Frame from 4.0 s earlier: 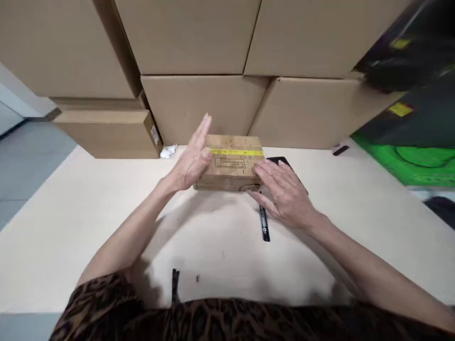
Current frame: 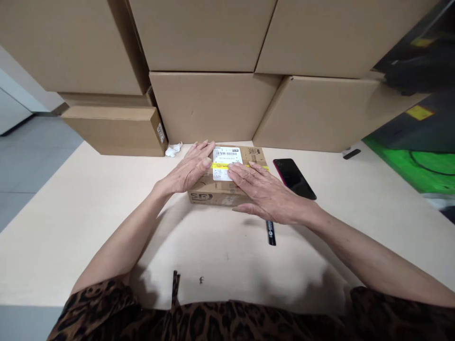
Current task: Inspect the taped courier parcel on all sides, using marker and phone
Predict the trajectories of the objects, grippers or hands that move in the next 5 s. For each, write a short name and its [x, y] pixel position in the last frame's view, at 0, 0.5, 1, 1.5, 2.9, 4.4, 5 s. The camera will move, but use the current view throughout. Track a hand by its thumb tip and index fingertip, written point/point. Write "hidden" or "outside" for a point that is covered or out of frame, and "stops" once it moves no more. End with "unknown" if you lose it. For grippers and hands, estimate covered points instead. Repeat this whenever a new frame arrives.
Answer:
small cardboard parcel with yellow tape: [227, 174] [230, 173] [235, 174] [235, 169] [228, 157] hidden [236, 148]
black marker pen: [271, 230] [271, 230] [271, 230] [271, 230] [271, 230] [308, 202] hidden
left hand: [212, 161]/[218, 143] [216, 162]/[215, 144] [207, 151]/[213, 132] [216, 198]/[223, 158] [208, 165]/[182, 122] unknown
right hand: [240, 206]/[227, 167] [239, 213]/[231, 167] [203, 226]/[191, 186] [259, 186]/[256, 160] [279, 127]/[258, 120] [274, 201]/[277, 199] [308, 173]/[293, 166]

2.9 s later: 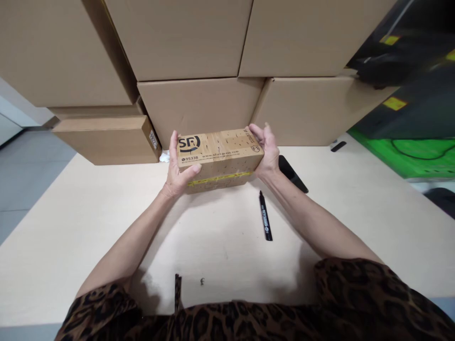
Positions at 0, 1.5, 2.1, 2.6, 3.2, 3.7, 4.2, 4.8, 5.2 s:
small cardboard parcel with yellow tape: [220, 159] hidden [228, 150] [226, 143] [231, 145] [221, 161] stops
black marker pen: [265, 216] [292, 196] [316, 169] [341, 153] [310, 153] [282, 165] [286, 157] [317, 157] [288, 137]
right hand: [265, 127]/[247, 122] [266, 198]/[269, 196] [291, 170]/[278, 164] [303, 149]/[308, 135] [280, 140]/[284, 126] [263, 151]/[263, 148] [269, 146]/[269, 142] [262, 153]/[272, 151] [243, 142]/[249, 151]

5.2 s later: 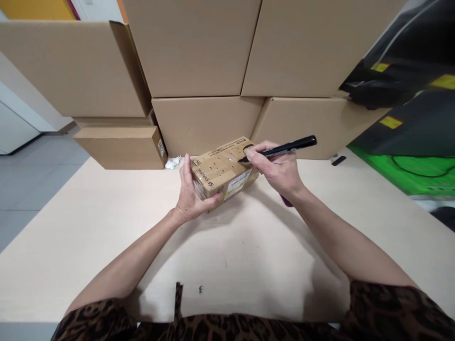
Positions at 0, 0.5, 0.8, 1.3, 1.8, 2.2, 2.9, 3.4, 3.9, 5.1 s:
black marker pen: [279, 150] [271, 208] [254, 228] [262, 229] stops
smartphone with red case: [287, 200] [287, 200] [287, 200] [285, 185] [301, 180] [280, 174] [256, 167] [256, 168] [262, 169] [290, 191]
left hand: [220, 198]/[185, 155] [216, 197]/[188, 150] [212, 193]/[189, 147] [210, 190]/[188, 150] [234, 217]/[229, 187] [277, 202]/[271, 177] [259, 194]/[252, 165] [259, 193]/[257, 173] [265, 196]/[262, 174] [201, 146]/[177, 111]
right hand: [244, 153]/[250, 161] [262, 213]/[269, 220] [259, 231]/[265, 233] [272, 189]/[293, 174] [300, 179]/[304, 183] [278, 178]/[282, 158] [261, 171]/[264, 158] [261, 170]/[265, 157] [266, 186]/[262, 183] [291, 194]/[299, 191]

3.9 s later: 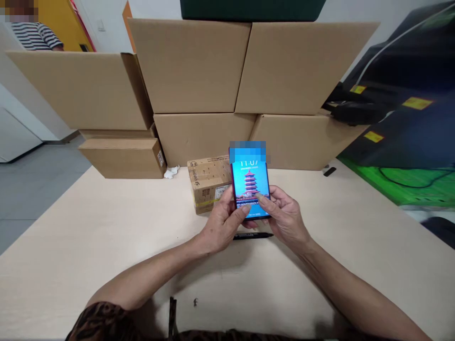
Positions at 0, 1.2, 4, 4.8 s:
small cardboard parcel with yellow tape: [214, 185] [214, 185] [247, 191] [256, 210]
smartphone with red case: [250, 180] [285, 201] [289, 204] [289, 204]
left hand: [256, 205]/[255, 184] [197, 159]/[177, 129] [215, 190]/[205, 176] [215, 209]/[209, 163]
right hand: [257, 196]/[255, 193] [286, 204]/[294, 201] [217, 245]/[225, 194] [279, 212]/[255, 174]

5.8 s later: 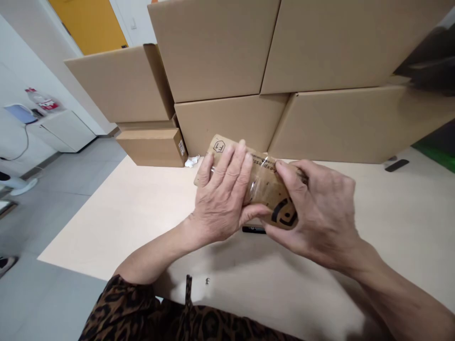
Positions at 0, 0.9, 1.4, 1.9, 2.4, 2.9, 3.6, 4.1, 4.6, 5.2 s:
small cardboard parcel with yellow tape: [255, 186] [261, 169] [260, 154] [257, 162] [260, 151] [255, 152] [267, 153] [252, 154] [256, 154] [242, 159]
left hand: [267, 214]/[259, 157] [233, 185]/[203, 124] [264, 228]/[264, 173] unknown
right hand: [262, 213]/[273, 158] [279, 205]/[301, 146] [286, 181]/[288, 155] [283, 176]/[261, 159] [297, 167]/[288, 162] [293, 174]/[282, 174] [269, 186]/[264, 168] [287, 169]/[284, 162] [295, 163]/[288, 162] [277, 170]/[256, 170]

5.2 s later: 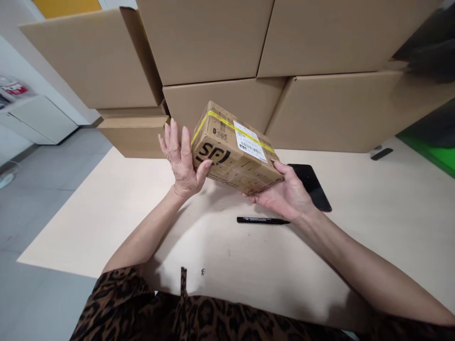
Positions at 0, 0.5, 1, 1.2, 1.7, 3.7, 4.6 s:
small cardboard parcel with yellow tape: [237, 150] [240, 146] [245, 134] [246, 139] [241, 150] [267, 174] [254, 184]
left hand: [212, 165]/[187, 123] [251, 203]/[256, 170] [181, 136]/[204, 123] [203, 151]/[210, 131] [217, 158]/[212, 146] [234, 218]/[220, 152] [245, 165]/[224, 157]
right hand: [272, 160]/[251, 161] [284, 160]/[254, 162] [272, 173]/[257, 155] [264, 176]/[258, 149] [266, 163]/[256, 155] [290, 156]/[293, 129] [255, 174]/[271, 162]

